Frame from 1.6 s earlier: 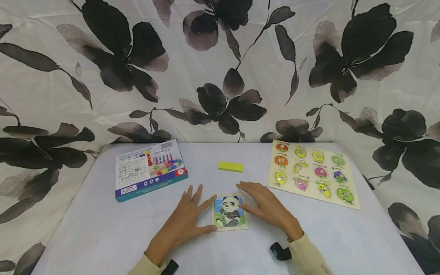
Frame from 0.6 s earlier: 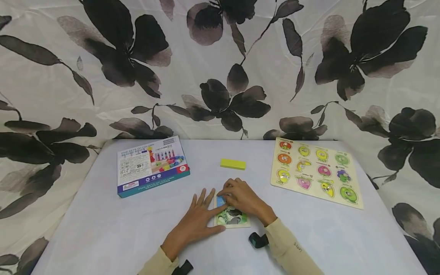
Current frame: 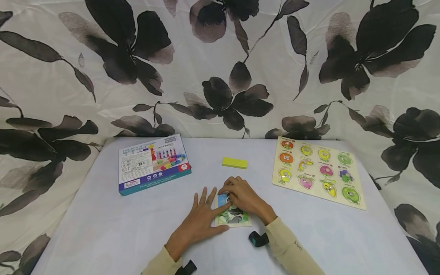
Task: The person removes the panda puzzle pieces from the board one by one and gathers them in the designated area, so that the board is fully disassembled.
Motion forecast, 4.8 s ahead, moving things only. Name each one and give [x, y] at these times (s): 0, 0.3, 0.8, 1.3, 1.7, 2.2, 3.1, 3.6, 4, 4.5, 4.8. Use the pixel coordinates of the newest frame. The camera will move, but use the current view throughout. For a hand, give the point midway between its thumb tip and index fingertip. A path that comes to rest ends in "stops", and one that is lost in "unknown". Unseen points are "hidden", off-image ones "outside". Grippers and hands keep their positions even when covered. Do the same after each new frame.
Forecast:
blue sky corner puzzle piece: [222, 199] [222, 199] [222, 199] [222, 199] [222, 199] [222, 199] [222, 198] [224, 196] [246, 190] [259, 196] [260, 196]
right hand: [217, 193] [217, 192] [217, 192] [215, 193] [216, 192] [216, 192] [217, 194] [220, 191] [243, 186] [255, 191] [254, 192]

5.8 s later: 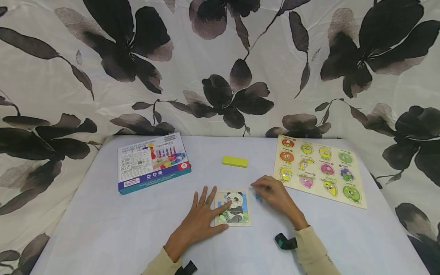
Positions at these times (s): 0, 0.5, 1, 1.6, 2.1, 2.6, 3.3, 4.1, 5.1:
panda face puzzle piece: [233, 198] [233, 198] [233, 198] [231, 197] [232, 197] [235, 195] [272, 191] [273, 195] [275, 196]
right hand: [246, 188] [221, 193] [221, 196] [222, 195] [225, 193] [230, 188] [267, 186] [266, 190] [261, 186]

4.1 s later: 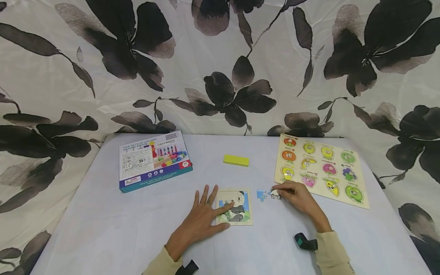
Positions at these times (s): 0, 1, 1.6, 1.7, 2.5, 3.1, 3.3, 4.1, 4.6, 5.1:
panda ear corner puzzle piece: [243, 197] [243, 197] [243, 197] [243, 197] [242, 197] [242, 195] [243, 195] [243, 197] [242, 197] [264, 189]
right hand: [268, 190] [262, 186] [235, 195] [234, 196] [233, 197] [234, 192] [234, 194] [236, 195] [236, 194] [258, 187]

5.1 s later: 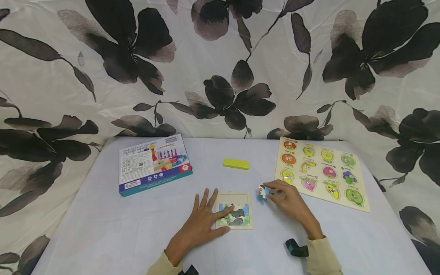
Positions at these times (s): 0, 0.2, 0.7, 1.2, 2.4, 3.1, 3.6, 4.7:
panda ear corner puzzle piece: [264, 192] [278, 191] [292, 199] stops
right hand: [258, 190] [272, 191] [286, 197] [284, 196] [224, 195] [218, 196] stops

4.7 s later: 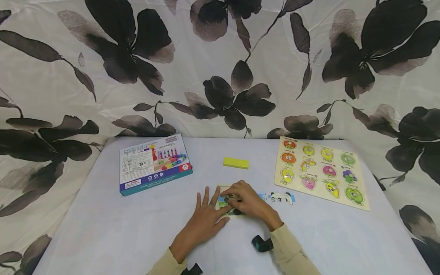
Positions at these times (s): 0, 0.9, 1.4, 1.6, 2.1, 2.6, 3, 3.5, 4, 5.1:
blue and green puzzle piece: [223, 200] [223, 199] [238, 194] [251, 195] [261, 208] stops
right hand: [218, 197] [220, 193] [235, 190] [247, 191] [256, 204] [257, 205] [256, 205] [256, 204] [237, 192] [230, 192]

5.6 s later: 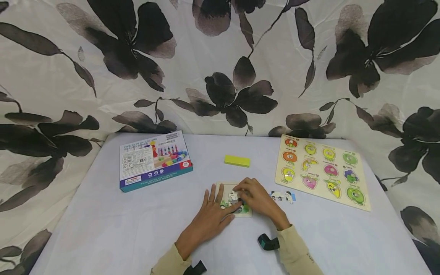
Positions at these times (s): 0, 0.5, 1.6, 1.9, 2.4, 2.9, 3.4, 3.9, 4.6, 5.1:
panda body puzzle piece: [234, 198] [234, 197] [233, 197] [234, 197] [235, 193] [245, 187] [272, 197] [279, 208] stops
right hand: [230, 191] [229, 191] [228, 192] [229, 192] [230, 189] [242, 183] [269, 193] [274, 205] [274, 204] [275, 202]

